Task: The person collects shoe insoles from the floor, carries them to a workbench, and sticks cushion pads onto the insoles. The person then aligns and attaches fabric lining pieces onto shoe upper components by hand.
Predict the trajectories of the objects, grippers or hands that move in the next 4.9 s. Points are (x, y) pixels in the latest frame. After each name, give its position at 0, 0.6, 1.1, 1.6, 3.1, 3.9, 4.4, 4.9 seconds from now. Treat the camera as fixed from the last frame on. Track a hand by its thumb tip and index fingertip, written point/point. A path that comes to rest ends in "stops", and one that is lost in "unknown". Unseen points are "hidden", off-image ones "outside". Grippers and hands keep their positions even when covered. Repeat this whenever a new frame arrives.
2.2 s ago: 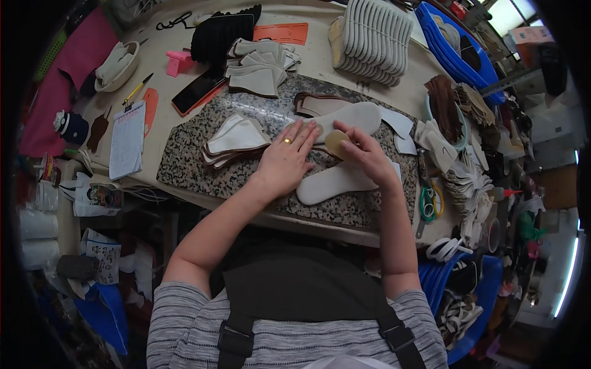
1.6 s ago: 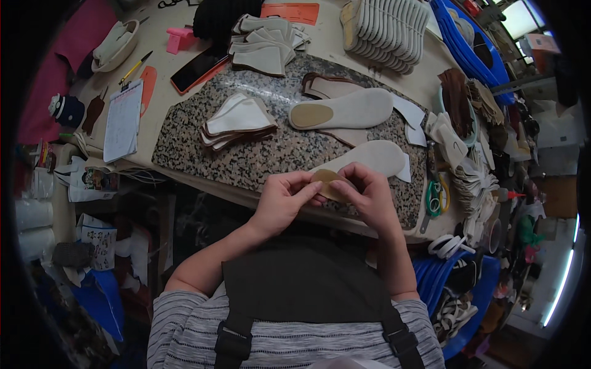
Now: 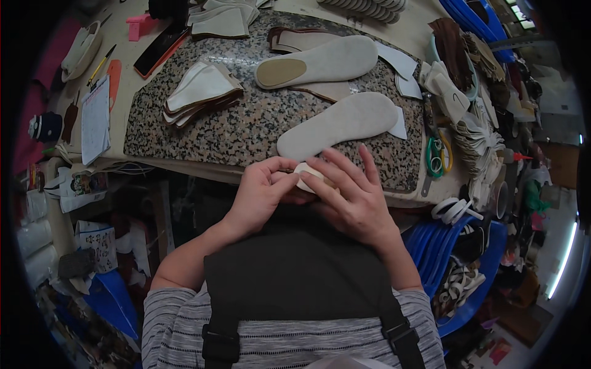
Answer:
tan oval cushion pad: (307, 177) (307, 148) (307, 147) (307, 146) (319, 135) (415, 160) (420, 154) (420, 154)
white shoe insole: (340, 124) (340, 124) (340, 124) (340, 124) (355, 86) (417, 114) (412, 116) (412, 116)
white shoe insole with tan heel pad: (317, 63) (317, 63) (317, 63) (317, 63) (317, 63) (316, 63) (340, 34) (372, 49)
beige brown-edged shoe upper piece: (301, 40) (301, 40) (301, 40) (301, 40) (301, 40) (311, 28) (318, 21) (337, 44)
left hand: (296, 171)/(304, 167) (273, 187)/(272, 176) (275, 180)/(274, 165) (289, 184)/(298, 158) (345, 91)/(342, 78) (349, 65)/(353, 38) outside (357, 24)/(348, 18)
right hand: (320, 199)/(308, 174) (317, 139)/(320, 130) (316, 139)/(320, 130) (314, 140)/(319, 132) (392, 74)/(394, 67) (414, 134)/(418, 122) (351, 66)/(376, 48) (355, 73)/(372, 55)

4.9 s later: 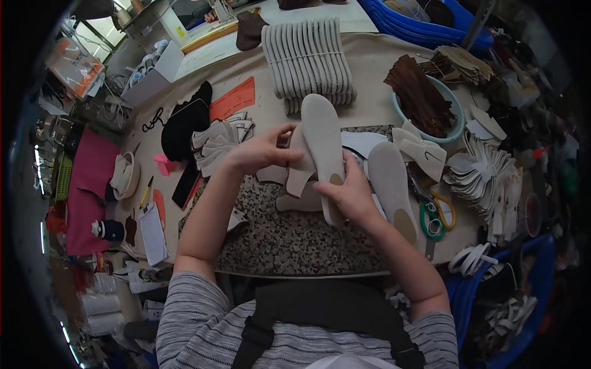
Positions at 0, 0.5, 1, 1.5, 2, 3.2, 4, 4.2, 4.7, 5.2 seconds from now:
white shoe insole: (392, 192) (392, 192) (392, 192) (392, 192) (398, 184) (293, 120) (287, 122) (293, 109) (286, 114) (287, 116)
white shoe insole with tan heel pad: (326, 155) (388, 142) (355, 91) (329, 48) (333, 52) stops
beige brown-edged shoe upper piece: (299, 161) (292, 167) (284, 171) stops
left hand: (302, 142)/(302, 131) (299, 176)/(301, 155) (322, 65)/(317, 63) (316, 50)/(311, 43) (286, 78)/(285, 72) (297, 79)/(295, 80) (291, 84)/(290, 84) (286, 81)/(287, 81) (295, 77)/(293, 74) (296, 75)/(293, 76)
right hand: (316, 186)/(336, 152) (369, 160)/(380, 138) (354, 122)/(375, 89) (329, 61)/(349, 47) (393, 215)/(419, 198) (309, 141)/(316, 116) (296, 129)/(311, 132) (287, 114)/(302, 118) (299, 120)/(313, 125) (302, 125)/(316, 129)

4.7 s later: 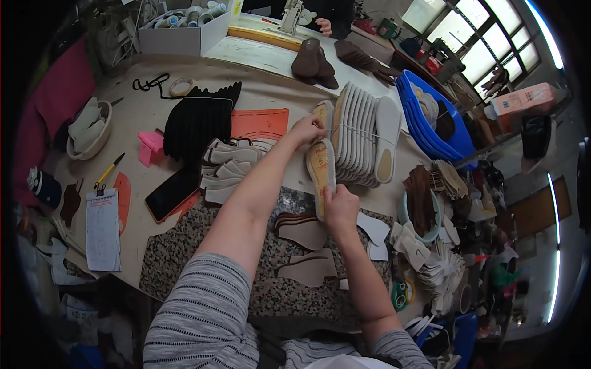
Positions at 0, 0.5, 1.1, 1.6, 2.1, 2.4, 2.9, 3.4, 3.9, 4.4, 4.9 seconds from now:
white shoe insole: (322, 176) (322, 178) (317, 158) (321, 132) (318, 134) stops
beige brown-edged shoe upper piece: (306, 271) (306, 271) (306, 271) (306, 271) (306, 271) (306, 271) (310, 271) (302, 261) (306, 308) (312, 286) (312, 303)
white fabric lining piece: (344, 284) (344, 284) hidden hidden hidden hidden (352, 272) (348, 265) (350, 269) (351, 280) (347, 284)
left hand: (321, 131)/(320, 127) (324, 131)/(320, 130) (317, 129)/(314, 129) (316, 140)/(314, 138) (313, 139)/(310, 137) (311, 141)/(295, 124) (299, 282)/(303, 270) (286, 257)/(289, 248) (288, 302)/(289, 297) (295, 278)/(295, 273) (289, 297)/(291, 292)
right hand: (327, 185)/(333, 194) (325, 190)/(333, 198) (313, 179)/(320, 185) (314, 159)/(317, 164) (310, 168)/(320, 172) (311, 175)/(327, 176) (365, 288)/(369, 282) (355, 276)/(359, 264) (355, 277)/(363, 270) (354, 289)/(367, 273) (352, 292)/(364, 280)

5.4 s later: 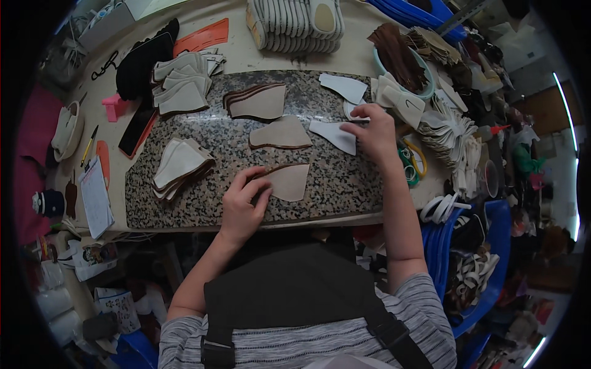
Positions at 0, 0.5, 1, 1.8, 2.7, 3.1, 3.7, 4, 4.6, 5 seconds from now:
beige brown-edged shoe upper piece: (286, 181) (287, 180) (287, 182) (287, 182) (287, 182) (287, 182) (283, 185) (281, 183) (279, 156) (279, 156)
beige brown-edged shoe upper piece: (282, 135) (282, 135) (282, 135) (282, 135) (282, 135) (282, 135) (282, 135) (282, 135) (286, 130) (279, 100)
white fabric lining piece: (336, 135) (339, 135) (342, 136) (329, 149) (346, 202) (367, 176) (359, 161) (367, 164) (361, 158) (358, 157)
small stack of white lining pieces: (344, 87) (338, 80) (376, 170) (382, 168) (347, 130) (345, 123) stops
small stack of white lining pieces: (354, 112) (354, 112) (354, 112) (325, 99) stops
left hand: (268, 190)/(266, 183) (271, 190)/(270, 184) (319, 145)/(328, 127) (324, 135)/(328, 130) (336, 192)/(340, 186) (349, 188)/(354, 174) (308, 230)/(298, 181) (280, 196)/(275, 172) (261, 137)/(252, 129) (257, 112)/(257, 105)
right hand: (345, 125)/(353, 114) (342, 94)/(344, 75) (378, 183)/(374, 159) (340, 116)/(334, 97) (346, 144)/(361, 116) (362, 159)/(365, 139) (354, 172)/(357, 158) (362, 165)/(367, 151) (357, 163)/(363, 147) (356, 162)/(364, 146)

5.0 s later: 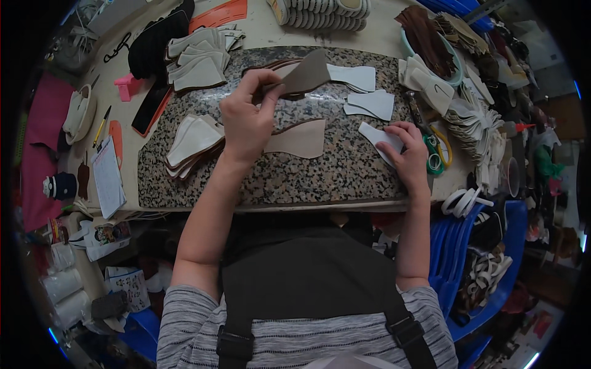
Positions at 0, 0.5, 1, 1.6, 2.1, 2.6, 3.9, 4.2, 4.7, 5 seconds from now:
beige brown-edged shoe upper piece: (301, 76) (309, 141) (313, 165) (303, 164) stops
white fabric lining piece: (381, 140) (381, 139) (381, 143) (388, 164) (382, 171) (380, 166) (376, 173) (374, 173) (370, 177) (362, 142)
left hand: (278, 87)/(277, 80) (287, 148)/(284, 136) (291, 170)/(290, 158) (364, 157)/(371, 148) (365, 176)/(364, 164) (363, 177)/(368, 169) (369, 164)/(367, 167) (366, 165)/(365, 170) (367, 166)/(362, 168) (345, 152)/(347, 160)
right hand: (380, 146)/(389, 130) (382, 143)/(390, 129) (387, 142)/(394, 132) (399, 180)/(404, 176) (389, 174)/(398, 172) (386, 186)/(389, 169) (382, 174)/(378, 161) (376, 176)/(375, 169) (375, 175)/(373, 169) (399, 153)/(393, 151)

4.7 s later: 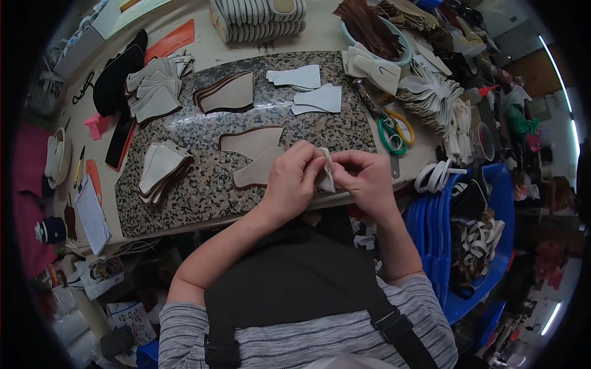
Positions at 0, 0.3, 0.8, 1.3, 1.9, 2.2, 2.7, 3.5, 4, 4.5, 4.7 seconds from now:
beige brown-edged shoe upper piece: (252, 141) (252, 141) (252, 141) (252, 141) (252, 141) (252, 141) (252, 141) (256, 139) (277, 144) (265, 166) (265, 166)
beige brown-edged shoe upper piece: (258, 169) (258, 169) (258, 169) (258, 169) (258, 169) (258, 169) (258, 169) (258, 169) (210, 168) (160, 166) (157, 160)
white fabric lining piece: (325, 170) (309, 138) (270, 162) (249, 167) (288, 181) (270, 174) (270, 174) (272, 170) (221, 163) (165, 164) (162, 159)
white fabric lining piece: hidden (334, 137) (338, 135) (342, 132) (348, 138) stops
left hand: (321, 160)/(317, 163) (296, 151)/(299, 159) (250, 142)/(260, 150) (226, 145)/(233, 145) (234, 203)/(228, 189) (239, 204)/(236, 193) (246, 202)/(243, 183) (300, 206)/(296, 169) (208, 183)/(205, 187) (174, 184)/(148, 155) (171, 173)/(143, 151)
right hand: (331, 167)/(329, 162) (353, 141)/(347, 141) (324, 144)/(327, 126) (341, 150)/(340, 122) (302, 171)/(303, 166) (284, 164)/(284, 155) (285, 163)/(289, 154) (287, 133)/(299, 121) (280, 136)/(280, 127) (323, 112)/(321, 90) (317, 120)/(316, 97)

